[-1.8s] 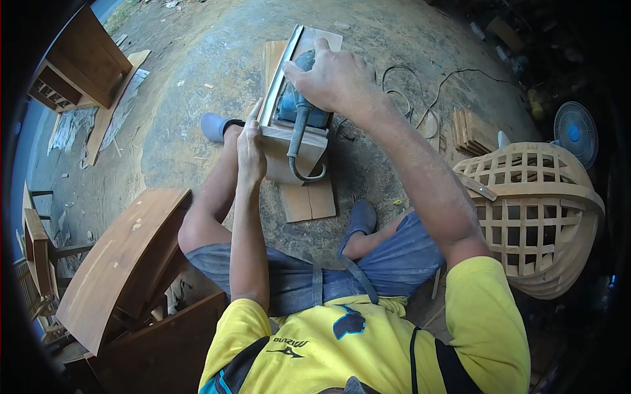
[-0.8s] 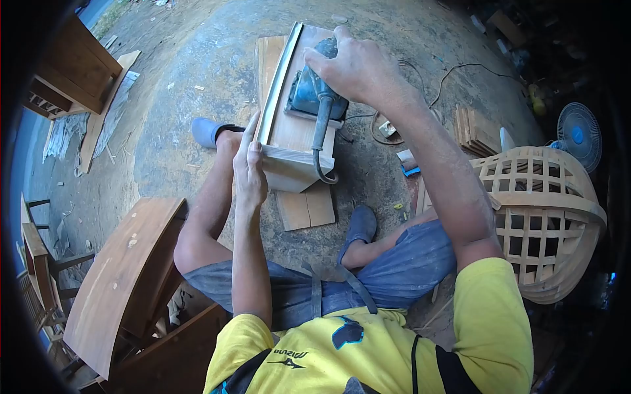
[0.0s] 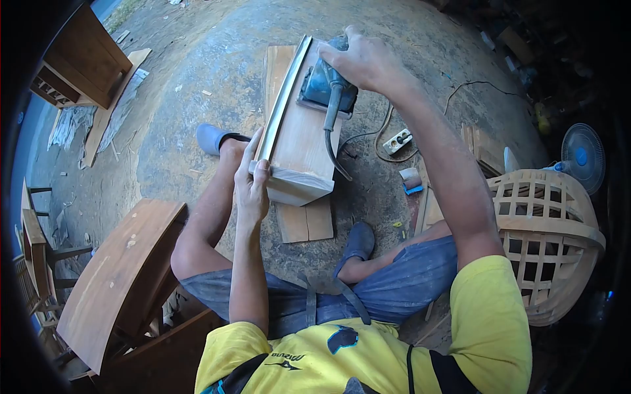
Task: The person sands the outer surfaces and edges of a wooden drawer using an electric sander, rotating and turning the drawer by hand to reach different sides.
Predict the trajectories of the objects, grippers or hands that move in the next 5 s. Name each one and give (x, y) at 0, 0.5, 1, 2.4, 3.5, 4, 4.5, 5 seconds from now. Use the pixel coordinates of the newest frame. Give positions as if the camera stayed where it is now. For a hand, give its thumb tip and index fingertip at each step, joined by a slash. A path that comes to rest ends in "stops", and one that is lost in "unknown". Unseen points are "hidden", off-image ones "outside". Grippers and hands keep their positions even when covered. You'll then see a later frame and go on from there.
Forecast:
wooden drawer with metal rail: (304, 128) (304, 133) (302, 127) (313, 118) (305, 129) (312, 140) (319, 96) (312, 101)
blue electric palm sander: (330, 79) (330, 86) (325, 72) (346, 51) (455, 188) stops
left hand: (263, 158)/(257, 129) (264, 158)/(257, 129) (259, 159)/(255, 132) (260, 158)/(261, 130) (337, 83)/(296, 44) (330, 94)/(290, 39) (331, 46)/outside (321, 76)/(261, 30)
right hand: (322, 51)/(354, 35) (319, 71)/(349, 42) (333, 72)/(306, 36) (340, 49)/(335, 15) (455, 191)/(484, 163) unknown

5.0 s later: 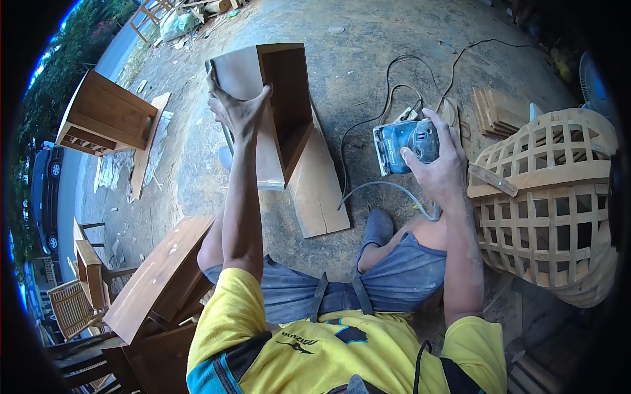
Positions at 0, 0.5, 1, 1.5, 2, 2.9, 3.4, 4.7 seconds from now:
wooden drawer with metal rail: (266, 110) (268, 135) (279, 155) (286, 155) (284, 164) (282, 167) (276, 147) (281, 162)
blue electric palm sander: (407, 146) (387, 153) (264, 183) (249, 114) (231, 137) (232, 148) (238, 216) (255, 124)
left hand: (268, 88)/(208, 74) (302, 175)/(233, 173) (318, 212)/(260, 220) (287, 221)/(261, 210) (278, 222)/(262, 212) stops
right hand: (409, 151)/(428, 109) (391, 158)/(407, 110) (272, 188)/(247, 143) (246, 112)/(235, 79) (227, 137)/(217, 106) (230, 147)/(210, 117) (248, 218)/(214, 190) (247, 124)/(245, 84)

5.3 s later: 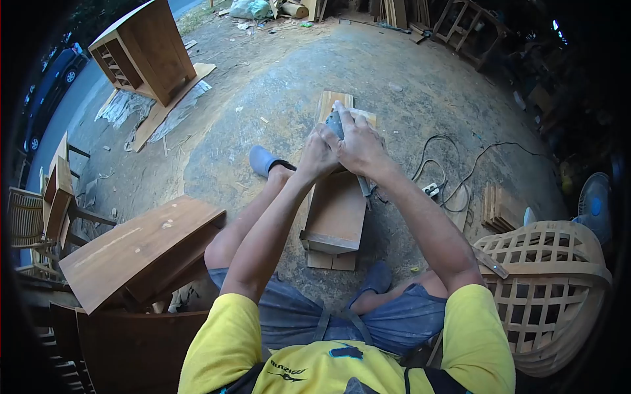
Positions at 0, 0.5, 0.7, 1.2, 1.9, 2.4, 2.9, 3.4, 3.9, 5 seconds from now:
blue electric palm sander: (337, 133) (358, 105) (359, 140) (351, 151) (356, 236) (367, 228) (367, 99) (371, 102) (351, 101) (360, 113)
left hand: (350, 149)/(344, 133) (370, 111)/(365, 101) (372, 153)/(366, 143) (364, 162)/(356, 154) (368, 248)/(364, 226) (371, 243)/(379, 211) (377, 105)/(370, 98) (380, 109)/(375, 105) (351, 103)/(350, 102) (363, 117)/(359, 116)
right hand: (321, 128)/(345, 103) (429, 147)/(432, 140) (448, 149)/(447, 147) (444, 154)/(443, 148) (439, 152)/(437, 144) (436, 157)/(437, 152) (438, 160)/(440, 157) (429, 163)/(430, 159) (430, 160)/(431, 155) (425, 166)/(428, 162)

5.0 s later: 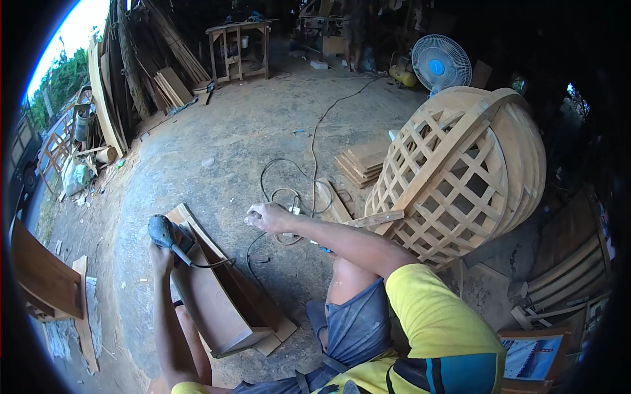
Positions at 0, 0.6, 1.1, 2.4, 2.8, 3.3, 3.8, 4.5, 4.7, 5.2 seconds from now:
blue electric palm sander: (171, 236) (170, 234) (181, 261) (193, 279) (184, 279) (161, 291) (170, 317) (177, 320) (156, 260) (166, 275)
left hand: (175, 237)/(173, 238) (174, 237)/(172, 235) (190, 263)/(188, 262) (208, 280)/(196, 271) (210, 308)/(172, 299) (234, 344)/(212, 337) (231, 344)/(211, 337) stops
right hand: (246, 222)/(250, 214) (244, 226)/(248, 219) (239, 228)/(242, 222) (198, 253)/(203, 237) (172, 280)/(164, 243) (158, 296)/(136, 286) (170, 317)/(144, 313) (178, 318)/(148, 314) (152, 262)/(129, 249) (168, 277)/(141, 261)

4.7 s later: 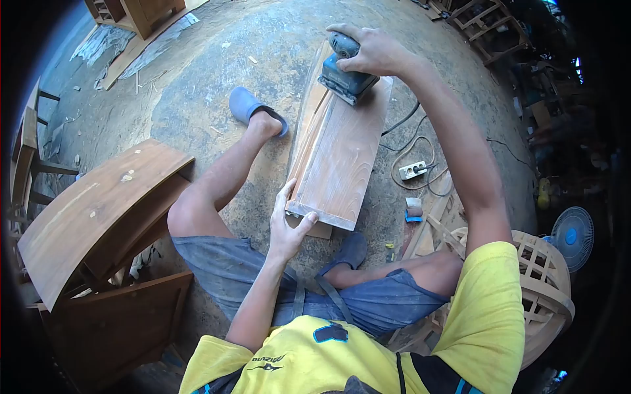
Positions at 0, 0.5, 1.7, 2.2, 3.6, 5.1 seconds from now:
blue electric palm sander: (347, 69) (354, 95) (371, 43) (399, 66) (353, 46) (388, 198)
left hand: (315, 215)/(294, 181) (319, 212)/(296, 177) (321, 209)/(299, 178) (319, 210)/(299, 177) (318, 207)/(297, 174) (314, 187)/(305, 158)
right hand: (343, 66)/(331, 29) (354, 99)/(345, 54) (366, 34)/(386, 17) (394, 54)/(416, 35) (340, 38)/(353, 10) (392, 208)/(420, 171)

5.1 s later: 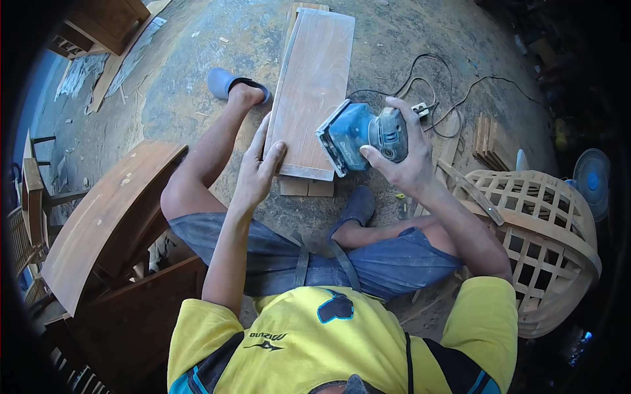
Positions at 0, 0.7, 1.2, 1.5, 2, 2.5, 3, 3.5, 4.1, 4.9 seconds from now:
wooden drawer with metal rail: (311, 97) (296, 102) (297, 100) (286, 114) (289, 107) (290, 102) (289, 109) (304, 98) (307, 88) (310, 103)
blue electric palm sander: (360, 137) (263, 152) (241, 157) (321, 25) (324, 12) (304, 9) (306, 1) (307, 0) (336, 0) (327, 18)
left hand: (281, 142)/(270, 115) (258, 156)/(271, 138) (262, 156)/(273, 138) (265, 165)/(267, 133) (283, 168)/(267, 128) (281, 167)/(267, 128) (281, 167)/(266, 127) (280, 168)/(269, 127) (276, 166)/(269, 127) (276, 165)/(266, 126)
right hand: (368, 149)/(390, 99) (268, 161)/(243, 107) (253, 164)/(214, 116) (312, 15)/outside (319, 6)/outside outside outside outside outside (315, 9)/outside

